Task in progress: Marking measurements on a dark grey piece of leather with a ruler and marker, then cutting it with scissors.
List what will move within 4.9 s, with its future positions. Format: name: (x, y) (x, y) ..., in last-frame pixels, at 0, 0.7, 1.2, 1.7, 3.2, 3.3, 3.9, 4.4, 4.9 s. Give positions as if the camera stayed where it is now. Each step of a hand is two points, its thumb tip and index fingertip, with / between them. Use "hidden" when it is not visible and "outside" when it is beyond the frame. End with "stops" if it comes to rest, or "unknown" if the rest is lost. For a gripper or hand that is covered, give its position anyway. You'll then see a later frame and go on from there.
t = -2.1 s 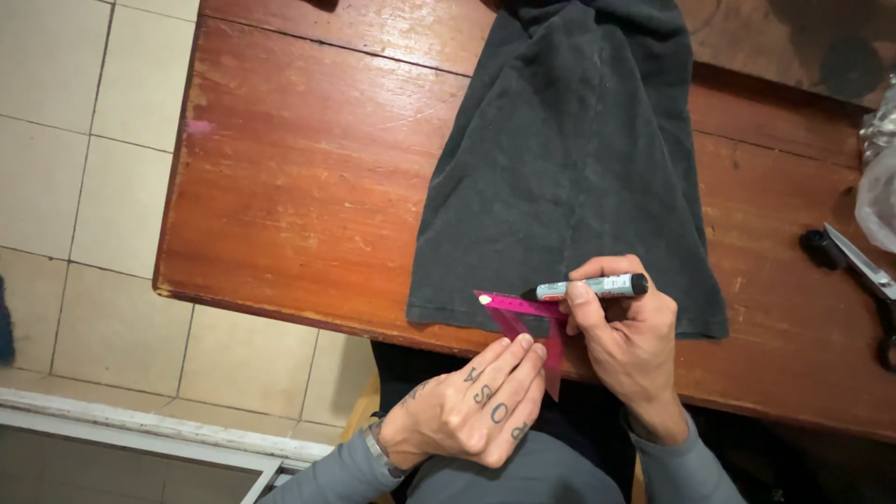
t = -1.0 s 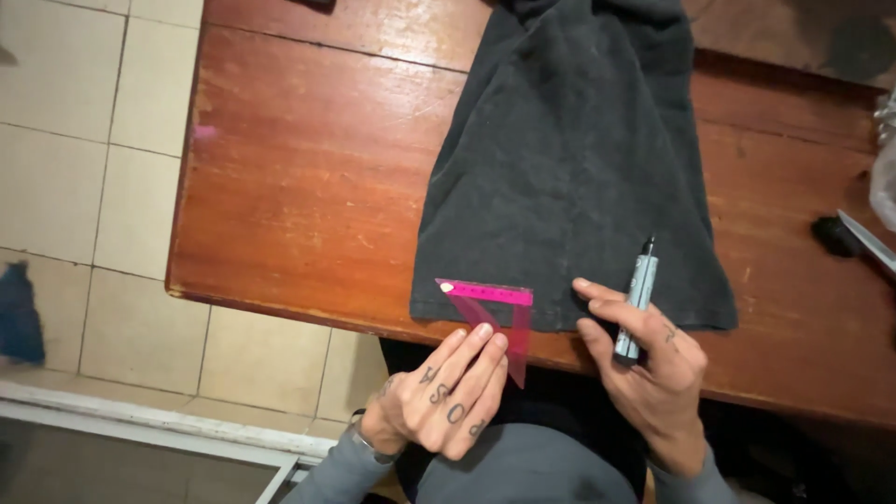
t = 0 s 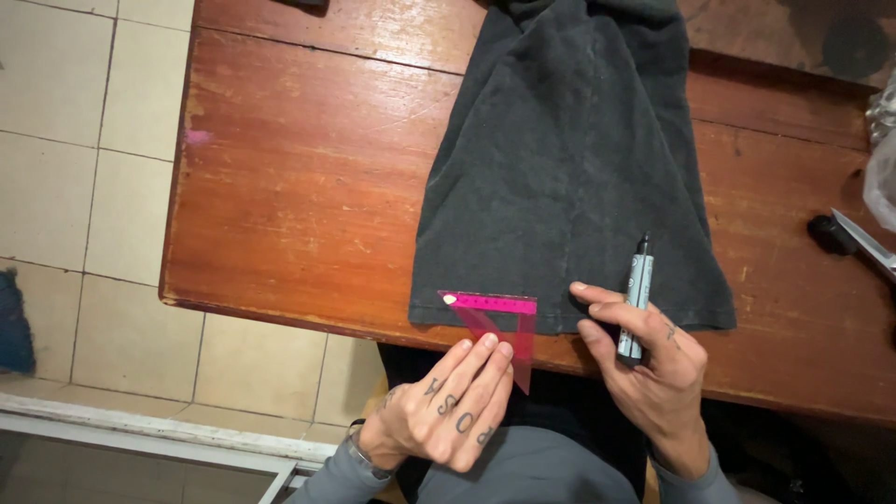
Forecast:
dark grey garment: (574, 165) (574, 165) (574, 165) (574, 165) (574, 165) (574, 165) (574, 165) (574, 165) (589, 97)
pink triangle ruler: (501, 325) (501, 321) (501, 322) (501, 322) (510, 327) (510, 327) (344, 283) (360, 244) (372, 263)
black marker with pale barrel: (637, 298) (637, 298) (635, 297) (634, 296) (542, 277) (540, 278) (839, 321) (632, 310) (793, 297)
left hand: (493, 381)/(500, 359) (492, 378)/(502, 355) (491, 377)/(501, 356) (492, 379)/(502, 354) (492, 387)/(497, 365) (491, 391)/(497, 367) (349, 349)/(354, 326) (397, 320)/(383, 290) (509, 300)/(504, 280)
right hand: (581, 324)/(597, 307) (581, 326)/(596, 311) (582, 324)/(597, 312) (582, 324)/(594, 311) (539, 263)/(539, 266) (536, 265)/(537, 267) (703, 329)/(729, 306) (582, 328)/(572, 321) (670, 317)/(703, 311)

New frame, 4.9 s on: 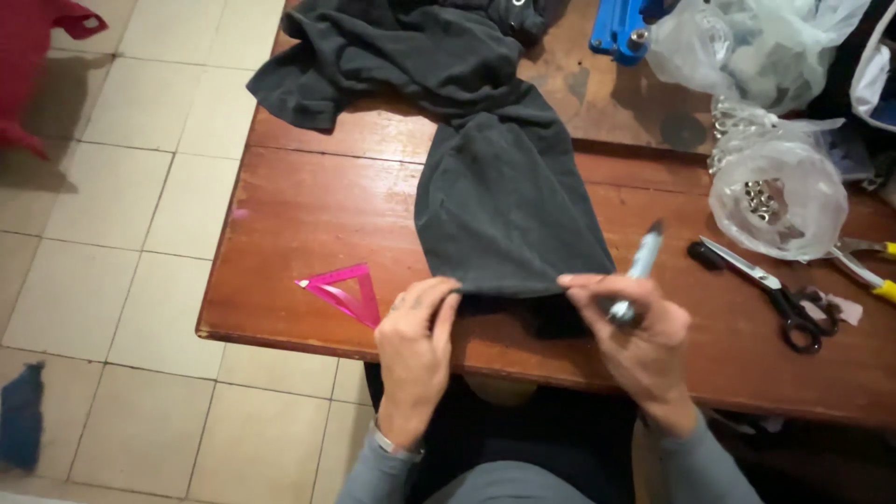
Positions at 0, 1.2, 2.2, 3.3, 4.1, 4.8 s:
dark grey garment: (490, 147) (629, 11) (525, 200) stops
pink triangle ruler: (347, 291) (347, 291) (347, 291) (315, 296) (562, 346) (591, 361)
black marker with pale barrel: (638, 270) outside (741, 258) (798, 366) (751, 364) (719, 395)
right hand: (570, 297)/(586, 286) (852, 126)/(891, 154) (651, 303)/(661, 271) (708, 355)/(741, 353) (677, 350)/(698, 346) (628, 387)/(661, 372)

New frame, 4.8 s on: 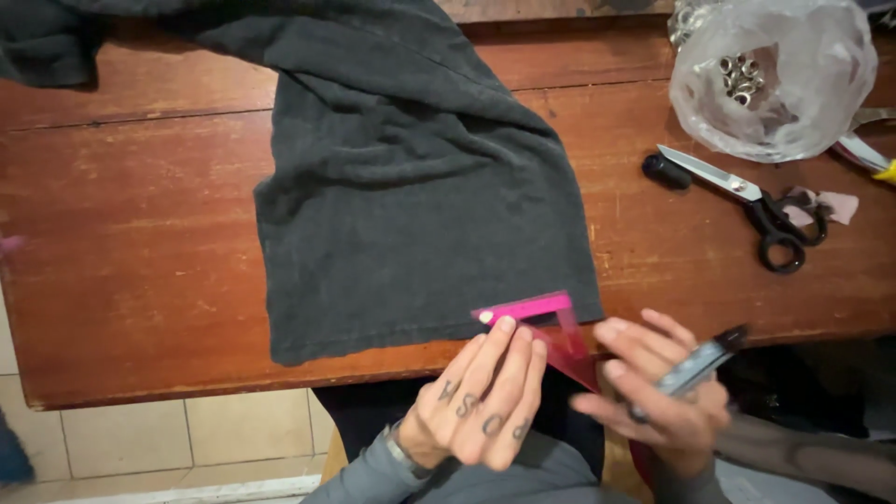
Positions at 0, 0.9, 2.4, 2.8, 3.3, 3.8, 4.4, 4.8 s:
pink triangle ruler: (546, 328) (527, 321) (524, 327) (526, 327) (526, 328) (524, 332) (517, 338) (516, 338)
black marker with pale barrel: (692, 371) (636, 367) (627, 372) (628, 371) (627, 367) (722, 351) (571, 278) (562, 284)
left hand: (522, 353)/(534, 334) (528, 371)/(541, 342) (532, 378)/(540, 350) (531, 382)/(540, 354) (532, 378)/(540, 352) (531, 377)/(539, 354) (529, 386)/(533, 359) (528, 384)/(533, 360)
right hand: (582, 369)/(616, 353) (548, 393)/(574, 355) (547, 386)/(569, 365) (548, 386)/(569, 364) (548, 385)/(566, 361) (653, 380)/(662, 334) (571, 258)/(567, 268) (553, 264)/(551, 275)

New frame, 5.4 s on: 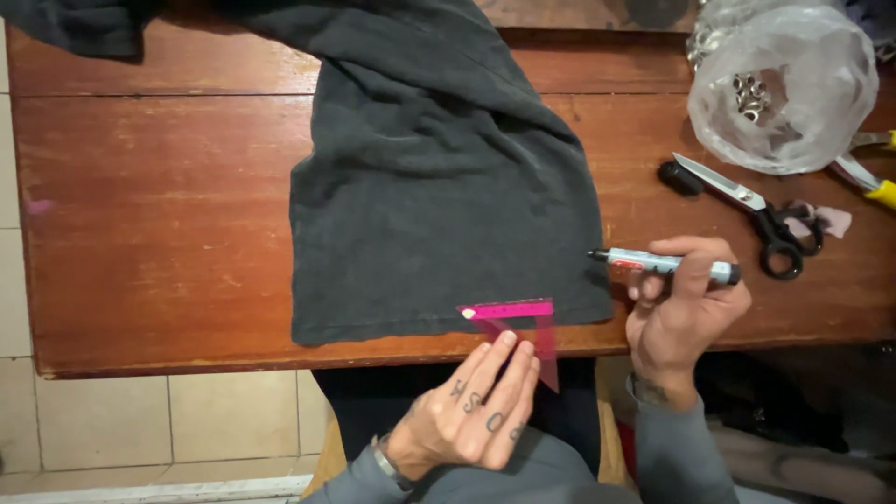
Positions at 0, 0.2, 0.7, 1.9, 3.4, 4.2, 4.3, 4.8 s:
pink triangle ruler: (522, 329) (514, 325) (515, 323) (512, 327) (496, 337) (490, 329) stops
black marker with pale barrel: (662, 265) (659, 268) (658, 266) (658, 267) (613, 256) (600, 258) stops
left hand: (522, 377)/(532, 355) (508, 375)/(519, 353) (517, 369)/(528, 350) (514, 371)/(526, 354) (496, 388)/(506, 366) (490, 380)/(500, 358) stops
right hand: (711, 251)/(664, 263) (700, 257)/(655, 262) (700, 260)/(653, 261) (698, 263)/(652, 260) (635, 235)/(610, 248) stops

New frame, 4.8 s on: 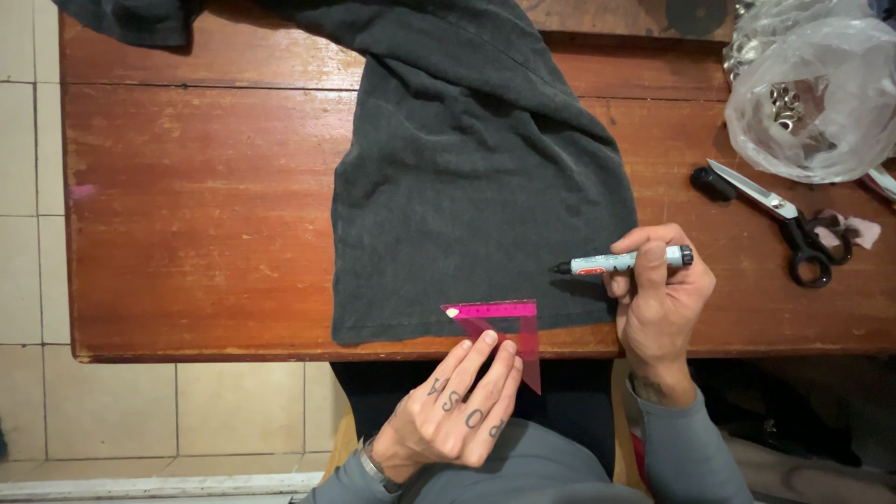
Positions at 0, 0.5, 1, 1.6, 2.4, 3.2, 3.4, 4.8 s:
pink triangle ruler: (505, 330) (506, 329) (505, 331) (504, 333) (503, 333) (469, 329) stops
black marker with pale barrel: (622, 262) (623, 263) (620, 263) (550, 289) (605, 263) (591, 263) stops
left hand: (505, 377)/(516, 355) (505, 375)/(517, 356) (505, 375)/(516, 356) (500, 382)/(509, 360) (499, 385)/(508, 362) (463, 378)/(476, 356) (465, 379)/(477, 359) (472, 379)/(484, 361)
right hand: (654, 241)/(624, 251) (655, 243)/(623, 252) (652, 244)/(622, 252) (548, 271)/(545, 277) (618, 245)/(596, 259) stops

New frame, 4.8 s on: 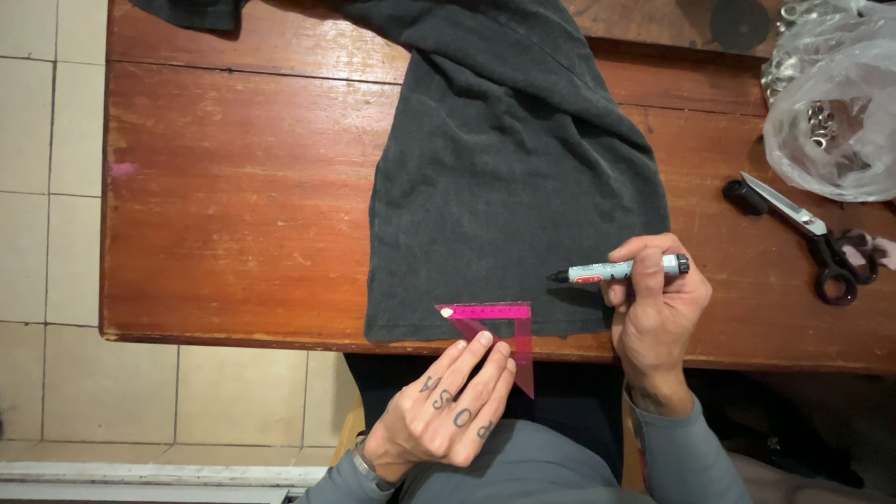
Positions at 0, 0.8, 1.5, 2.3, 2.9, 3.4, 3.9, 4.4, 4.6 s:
pink triangle ruler: (500, 332) (501, 334) (499, 333) (498, 333) (496, 337) (494, 337) (493, 338) (459, 334) (438, 323)
black marker with pale barrel: (619, 270) (620, 271) (579, 290) (593, 283) (545, 291) (546, 289) (536, 292) (573, 274) (572, 274)
left hand: (497, 376)/(510, 359) (495, 379)/(508, 360) (495, 380)/(507, 362) (494, 379)/(505, 362) (491, 389)/(499, 366) (490, 388)/(498, 365) (489, 393)/(499, 368) (453, 383)/(465, 362) (430, 375)/(444, 352)
right hand: (652, 248)/(622, 259) (655, 249)/(622, 262) (578, 272)/(573, 277) (601, 263)/(593, 270) (546, 271)/(545, 276) (547, 267)/(545, 275) (531, 273)/(531, 280) (596, 249)/(577, 262) (592, 250)/(574, 263)

